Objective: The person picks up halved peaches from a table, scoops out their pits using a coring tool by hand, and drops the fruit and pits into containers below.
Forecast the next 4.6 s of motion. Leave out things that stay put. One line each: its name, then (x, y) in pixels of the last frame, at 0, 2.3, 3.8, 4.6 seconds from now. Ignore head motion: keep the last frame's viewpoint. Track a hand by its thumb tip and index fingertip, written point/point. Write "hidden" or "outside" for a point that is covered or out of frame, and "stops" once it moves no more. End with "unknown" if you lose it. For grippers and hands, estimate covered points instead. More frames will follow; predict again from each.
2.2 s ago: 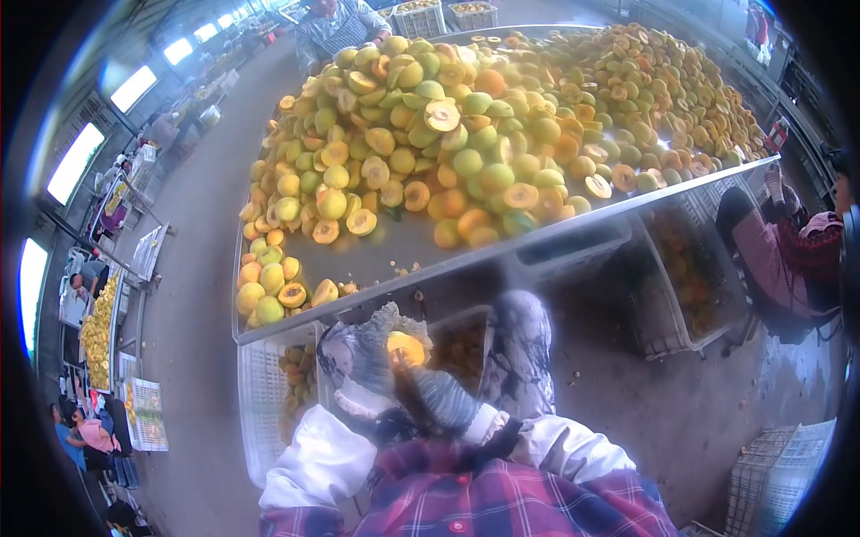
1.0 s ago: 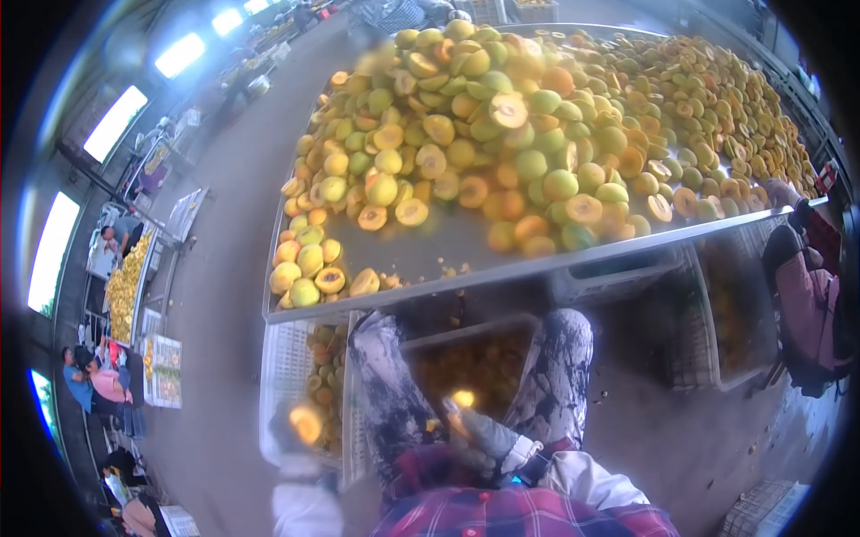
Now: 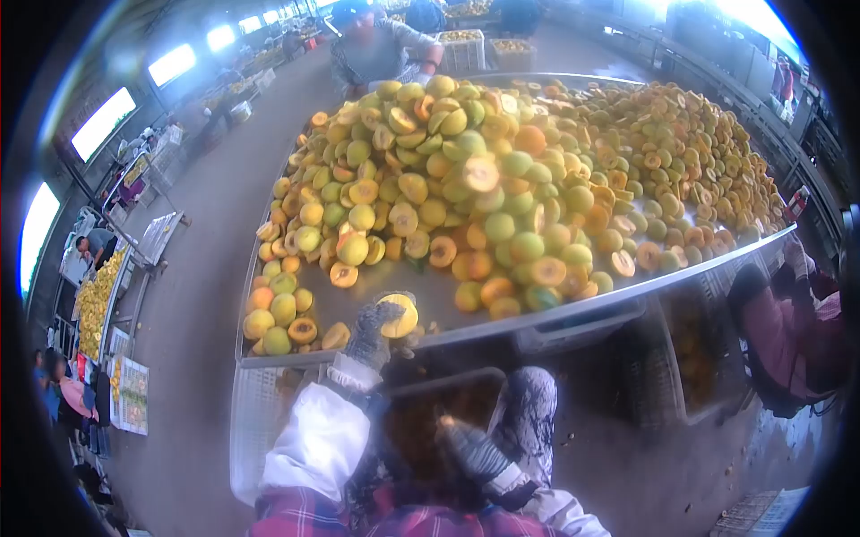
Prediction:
yellow peach half: (352, 248) (352, 248) (399, 402) (406, 432)
wooden-handled coring tool: (445, 423) (421, 460) (412, 420) (426, 432)
left hand: (396, 301)/(407, 295) (280, 390)/(268, 379) (384, 387)/(397, 379) (421, 426)/(410, 412)
right hand: (445, 435)/(436, 426) (424, 456)/(414, 463) (420, 435)/(405, 405) (425, 441)/(424, 436)

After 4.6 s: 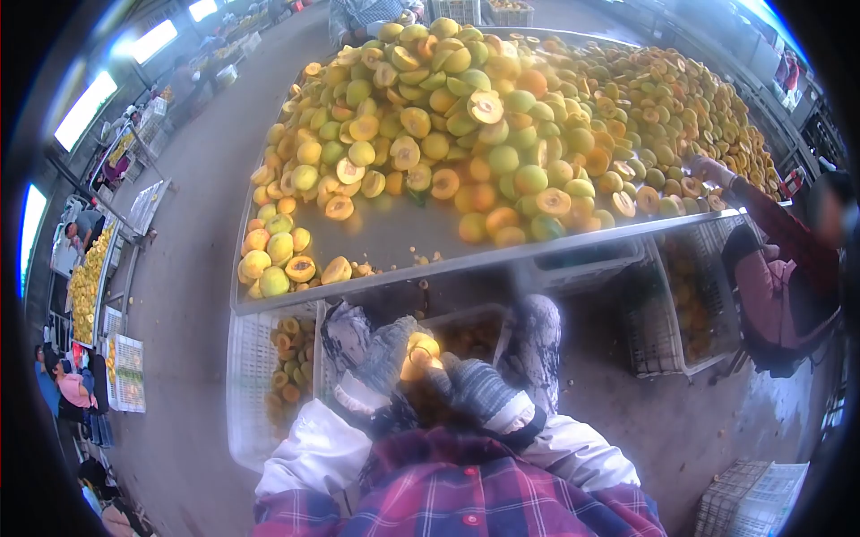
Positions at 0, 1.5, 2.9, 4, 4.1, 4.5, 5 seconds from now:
yellow peach half: (419, 354) (435, 345) (452, 321) (448, 326) (445, 326) (446, 327) (429, 330)
wooden-handled coring tool: (434, 364) (444, 361) (449, 346) (433, 345) (433, 346) (439, 347) (450, 331)
left hand: (436, 347)/(423, 334) (426, 329)/(417, 320) (443, 285)/(456, 297) (449, 311)/(458, 307) (449, 313)/(456, 308) (444, 312)/(447, 305) (412, 303)/(431, 300)
right hand: (435, 373)/(431, 370) (438, 376)/(440, 358) (447, 340)/(428, 347) (436, 348)/(419, 346) (436, 344)/(418, 343) (429, 363)/(427, 351) (442, 346)/(438, 338)

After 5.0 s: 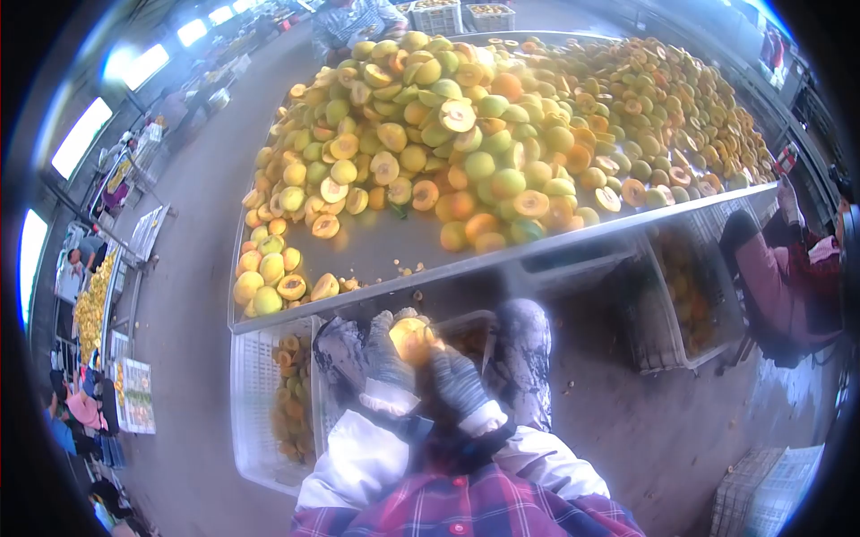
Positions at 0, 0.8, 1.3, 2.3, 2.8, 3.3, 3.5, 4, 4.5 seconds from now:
yellow peach half: (410, 340) (382, 375) (386, 350) (384, 358) (371, 354) (423, 343) (419, 339) (418, 344) (410, 355)
wooden-handled coring tool: (433, 340) (420, 346) (426, 350) (420, 351) (391, 260) (414, 259) stops
dark metal loop coring tool: hidden hidden hidden hidden hidden hidden hidden (566, 277) (514, 335)
left hand: (392, 315)/(411, 310) (369, 352)/(367, 333) (361, 353)/(367, 334) (388, 340)/(380, 336) (380, 341)/(376, 325) (405, 319)/(423, 318) (398, 318)/(424, 322) (412, 329)/(425, 324) (386, 335)/(414, 327)
right hand: (424, 355)/(421, 347) (399, 359)/(396, 336) (415, 354)/(405, 349) (409, 355)/(409, 340) (419, 254)/(419, 248) (555, 277)/(554, 275) (538, 273)/(539, 269) (567, 290)/(567, 276) (512, 353)/(511, 332)

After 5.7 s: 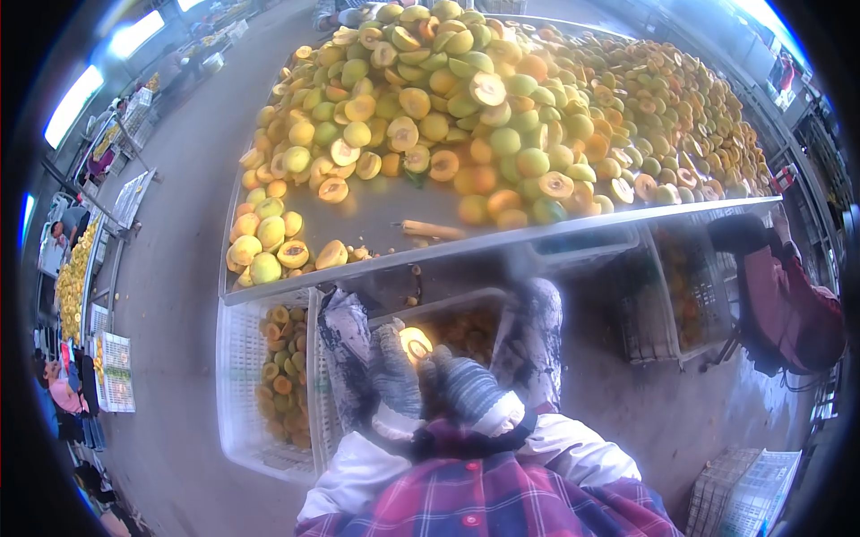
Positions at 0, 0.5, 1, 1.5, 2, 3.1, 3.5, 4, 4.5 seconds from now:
yellow peach half: (414, 346) (422, 358) (420, 348) (414, 338) (429, 337) (434, 330) (436, 331) (455, 332) (436, 337)
dark metal loop coring tool: (425, 353) (431, 364) (427, 354) (431, 346) (436, 347) (444, 333) (448, 336) (447, 343) (438, 348)
left hand: (394, 325)/(394, 325) (419, 346)/(420, 329) (405, 326)/(413, 319) (385, 329)/(384, 322) (424, 326)/(424, 315) (431, 318)/(429, 304) (424, 318)/(425, 311) (446, 319)/(440, 302) (438, 326)/(436, 319)
right hand: (428, 370)/(432, 369) (433, 395)/(436, 379) (432, 375)/(439, 364) (438, 377)/(435, 358) (433, 363)/(430, 363) (447, 357)/(447, 348) (448, 357)/(452, 355) (443, 364)/(441, 354) (442, 365)/(436, 360)

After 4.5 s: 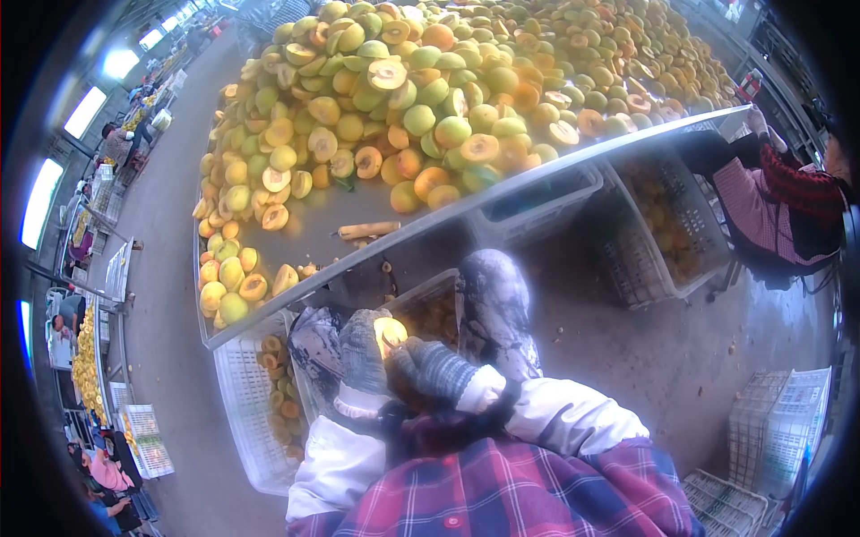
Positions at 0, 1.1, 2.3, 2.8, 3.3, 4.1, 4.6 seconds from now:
yellow peach half: (390, 336) (383, 345) (386, 331) (380, 343) (388, 349) (403, 344) (411, 348)
dark metal loop coring tool: (395, 345) (394, 347) (411, 317) (393, 344) (398, 355) (405, 358) (418, 364)
left hand: (388, 325)/(385, 318) (375, 334)/(368, 313) (391, 318)/(377, 307) (345, 328)/(369, 322) (352, 340)/(365, 328) (389, 328)/(394, 318) (398, 327)/(398, 325)
right hand: (401, 362)/(398, 358) (400, 355)/(393, 374) (404, 328)/(391, 317) (409, 373)/(397, 351) (405, 381)/(396, 360) (404, 364)/(394, 374) (406, 378)/(402, 381)

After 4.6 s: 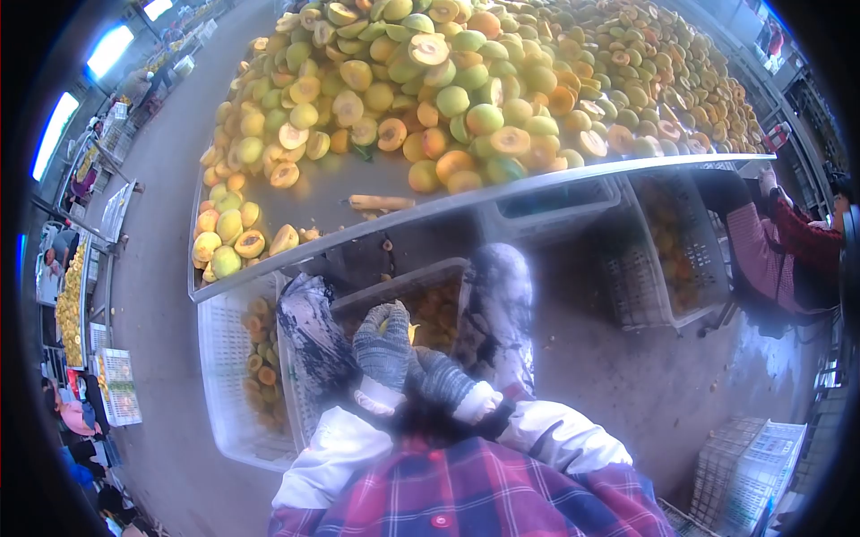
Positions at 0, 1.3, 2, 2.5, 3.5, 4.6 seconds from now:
yellow peach half: (407, 332) (415, 330) (413, 351) (402, 349) (401, 347) (380, 337)
left hand: (398, 308)/(398, 306) (421, 311)/(425, 315) (405, 335)/(411, 334) (389, 327)/(392, 325) (407, 338)/(405, 333) (371, 316)/(375, 313)
right hand: (398, 363)/(392, 365) (410, 369)/(406, 373) (401, 393)/(407, 383) (403, 381)/(406, 379) (408, 383)/(410, 381) (399, 357)/(399, 366)

